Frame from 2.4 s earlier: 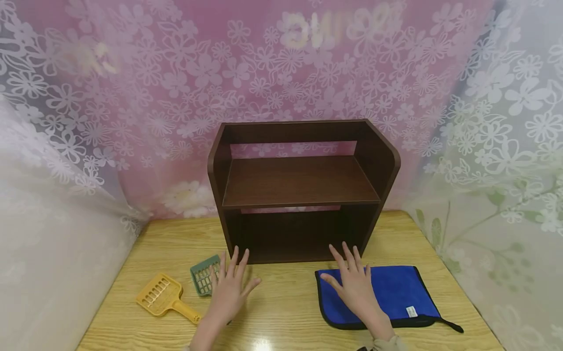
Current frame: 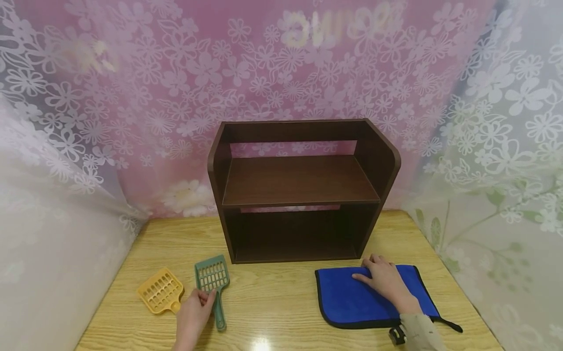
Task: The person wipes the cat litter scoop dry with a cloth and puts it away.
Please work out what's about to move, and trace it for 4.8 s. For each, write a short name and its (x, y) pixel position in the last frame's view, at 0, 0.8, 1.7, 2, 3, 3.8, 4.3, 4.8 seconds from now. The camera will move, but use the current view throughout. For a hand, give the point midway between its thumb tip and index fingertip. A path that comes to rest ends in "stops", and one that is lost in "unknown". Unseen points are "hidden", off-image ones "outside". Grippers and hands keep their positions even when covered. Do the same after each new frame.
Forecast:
green litter scoop: (214, 285) (213, 284) (213, 288) (214, 291) (254, 289) (274, 275) (285, 273) (300, 275)
blue cloth with black trim: (376, 296) (369, 296) (377, 287) (375, 285) (366, 279) (360, 280) (357, 281) (350, 270)
left hand: (218, 294) (224, 300) (219, 304) (220, 309) (253, 307) (274, 293) (286, 292) (293, 286)
right hand: (363, 273) (375, 271) (384, 260) (383, 261) (381, 252) (365, 251) (349, 251) (338, 243)

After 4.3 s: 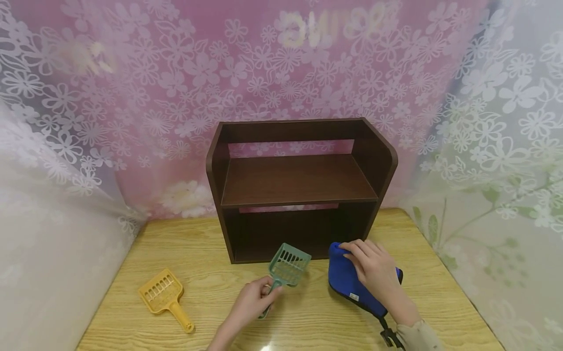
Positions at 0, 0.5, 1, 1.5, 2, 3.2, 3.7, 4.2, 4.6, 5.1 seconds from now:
green litter scoop: (284, 272) (299, 273) (299, 267) (297, 265) (297, 266) (303, 265) (302, 265) (296, 266) (290, 259) (289, 259)
blue cloth with black trim: (355, 279) (348, 267) (338, 264) (328, 252) (328, 251) (338, 262) (337, 264) (323, 250) (317, 247) (330, 258)
left hand: (286, 291) (292, 285) (295, 277) (296, 274) (301, 274) (302, 275) (297, 275) (297, 274) (288, 271) (284, 271)
right hand: (347, 249) (337, 241) (316, 244) (305, 256) (303, 255) (318, 243) (321, 235) (303, 260) (309, 266) (323, 252)

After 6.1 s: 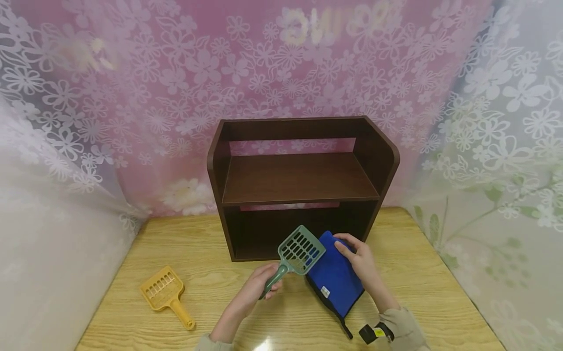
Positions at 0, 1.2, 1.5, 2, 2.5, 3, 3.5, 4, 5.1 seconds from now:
green litter scoop: (296, 257) (300, 259) (300, 258) (308, 263) (304, 274) (303, 275) (313, 284) (304, 280) (312, 275)
blue cloth with black trim: (337, 274) (334, 276) (333, 278) (333, 279) (340, 277) (343, 273) (323, 278) (335, 275) (326, 286)
left hand: (287, 270) (292, 272) (290, 270) (297, 276) (289, 283) (284, 280) (291, 283) (284, 281) (293, 276)
right hand: (339, 239) (338, 238) (340, 239) (339, 238) (336, 240) (331, 240) (317, 249) (326, 248) (318, 247)

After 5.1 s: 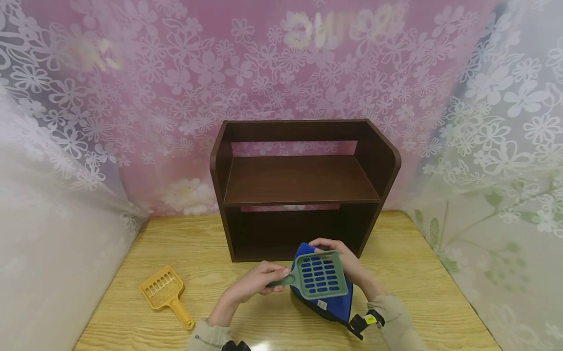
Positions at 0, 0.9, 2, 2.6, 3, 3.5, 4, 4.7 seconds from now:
green litter scoop: (312, 276) (299, 247) (289, 235) (295, 238) (300, 250) (304, 265) (311, 270) (291, 263)
blue cloth with black trim: (326, 288) (320, 271) (300, 284) (307, 283) (318, 277) (328, 280) (320, 285) (332, 278)
left hand: (294, 277) (287, 262) (289, 251) (293, 255) (295, 265) (292, 276) (300, 277) (280, 273)
right hand: (318, 248) (334, 232) (318, 248) (326, 245) (338, 239) (339, 237) (331, 242) (338, 243)

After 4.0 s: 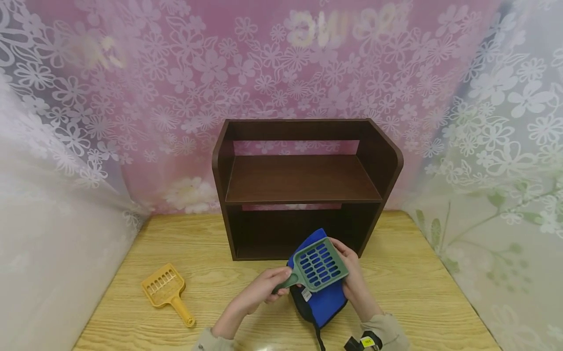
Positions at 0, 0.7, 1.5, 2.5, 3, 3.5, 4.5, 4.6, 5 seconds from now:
green litter scoop: (312, 269) (293, 262) (290, 257) (275, 199) (263, 175) (262, 169) stops
blue cloth with black trim: (321, 285) (333, 278) (337, 278) (336, 283) (335, 287) (334, 289) (334, 293) (334, 293) (338, 291)
left hand: (301, 276) (281, 272) (280, 269) (271, 213) (268, 187) (270, 181) (265, 177) (264, 177) (246, 193)
right hand: (332, 241) (340, 242) (338, 247) (331, 257) (332, 259) (331, 262) stops

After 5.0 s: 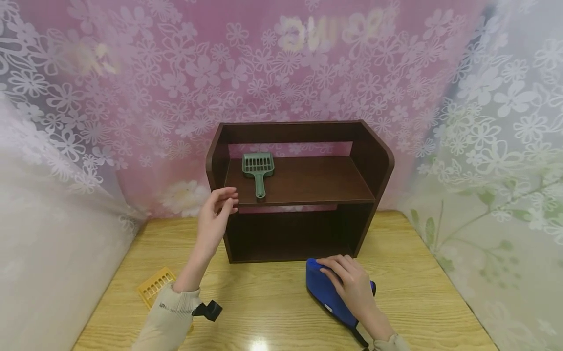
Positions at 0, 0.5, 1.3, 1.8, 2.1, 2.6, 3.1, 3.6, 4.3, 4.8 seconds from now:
yellow litter scoop: (158, 289) (158, 289) (158, 289) (169, 289) (166, 286) (175, 277) (194, 278) (221, 282) (244, 267) (260, 259)
left hand: (240, 195) (206, 245) (170, 305) (180, 303) (176, 297) (180, 289) (197, 292) (217, 298) (242, 279) (258, 269)
right hand: (325, 266) (329, 262) (327, 262) (327, 264) (328, 264) (327, 265) (327, 265) (327, 265) (328, 265) (335, 254)

